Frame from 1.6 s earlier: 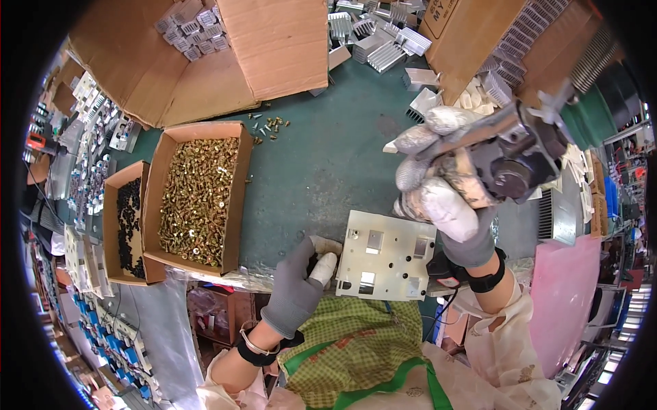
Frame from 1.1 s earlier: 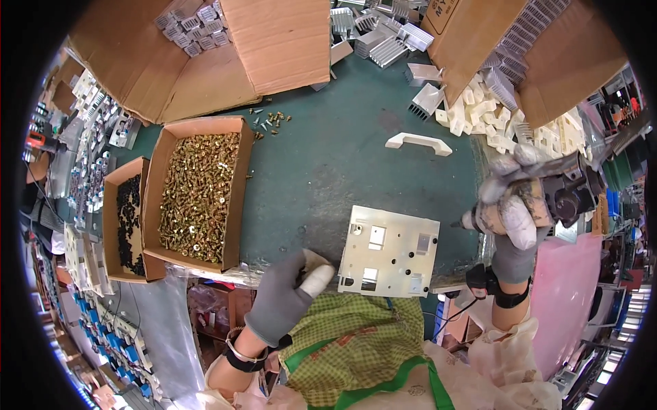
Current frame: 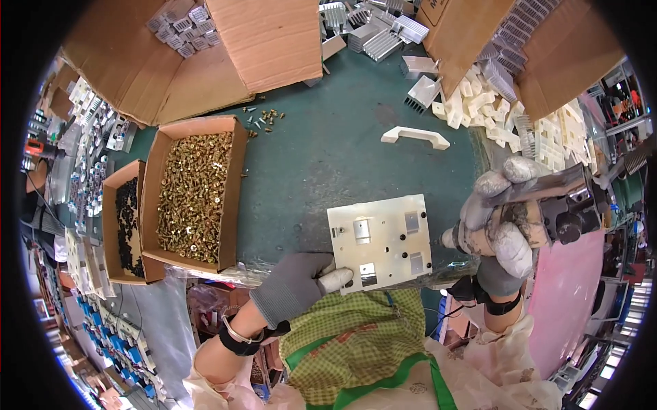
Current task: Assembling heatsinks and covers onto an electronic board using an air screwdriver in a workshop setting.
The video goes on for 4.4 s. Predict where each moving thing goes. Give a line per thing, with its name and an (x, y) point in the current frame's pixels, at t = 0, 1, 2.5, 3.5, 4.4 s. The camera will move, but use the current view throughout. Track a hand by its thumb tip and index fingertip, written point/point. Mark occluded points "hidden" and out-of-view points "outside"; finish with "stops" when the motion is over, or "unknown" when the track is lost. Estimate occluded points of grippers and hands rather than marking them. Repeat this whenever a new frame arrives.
air screwdriver: (529, 218) (512, 211) (529, 214) (523, 301) (499, 286)
square metal plate with cutouts: (380, 244) (373, 245) (368, 234) stops
left hand: (352, 271)/(338, 274) (341, 243)/(323, 239) (295, 252)/(295, 247) (366, 285)/(383, 312) (367, 292)/(395, 294)
right hand: (495, 236)/(500, 160) (458, 223)/(477, 158) (492, 234)/(505, 150) (480, 337)/(490, 245) (488, 295)/(454, 236)

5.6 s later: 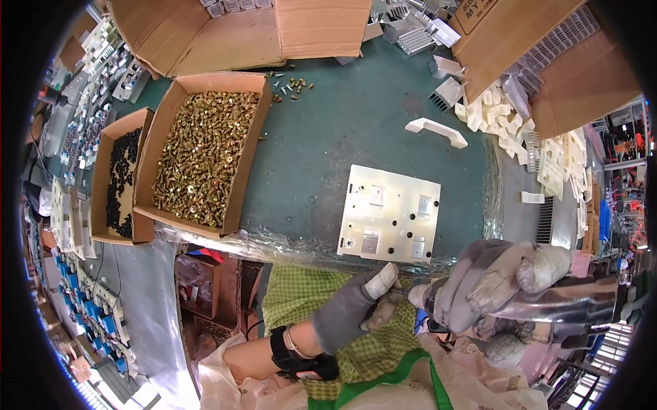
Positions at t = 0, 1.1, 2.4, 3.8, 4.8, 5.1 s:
air screwdriver: (529, 305) (538, 228) (465, 158) (468, 163) (481, 212) (502, 264)
left hand: (391, 263)/(401, 296) (378, 270)/(396, 273) (367, 276)/(393, 268) (368, 278)/(391, 255) (337, 243)/(383, 249) (348, 256)/(379, 264)
right hand: (523, 338)/(546, 240) (564, 263)/(555, 157) (419, 190)/(423, 83) (464, 229)/(477, 61) (498, 240)/(488, 82) (499, 335)/(525, 171)

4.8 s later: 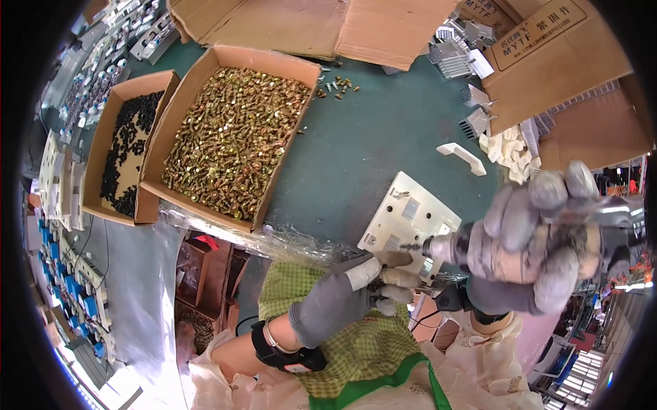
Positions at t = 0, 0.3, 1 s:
air screwdriver: (539, 246) (544, 283) (536, 282)
left hand: (378, 253)/(410, 261) (384, 265)/(404, 275) (376, 255)/(405, 266)
right hand: (544, 266)/(563, 158) (535, 333)/(568, 222) (529, 331)/(554, 234)

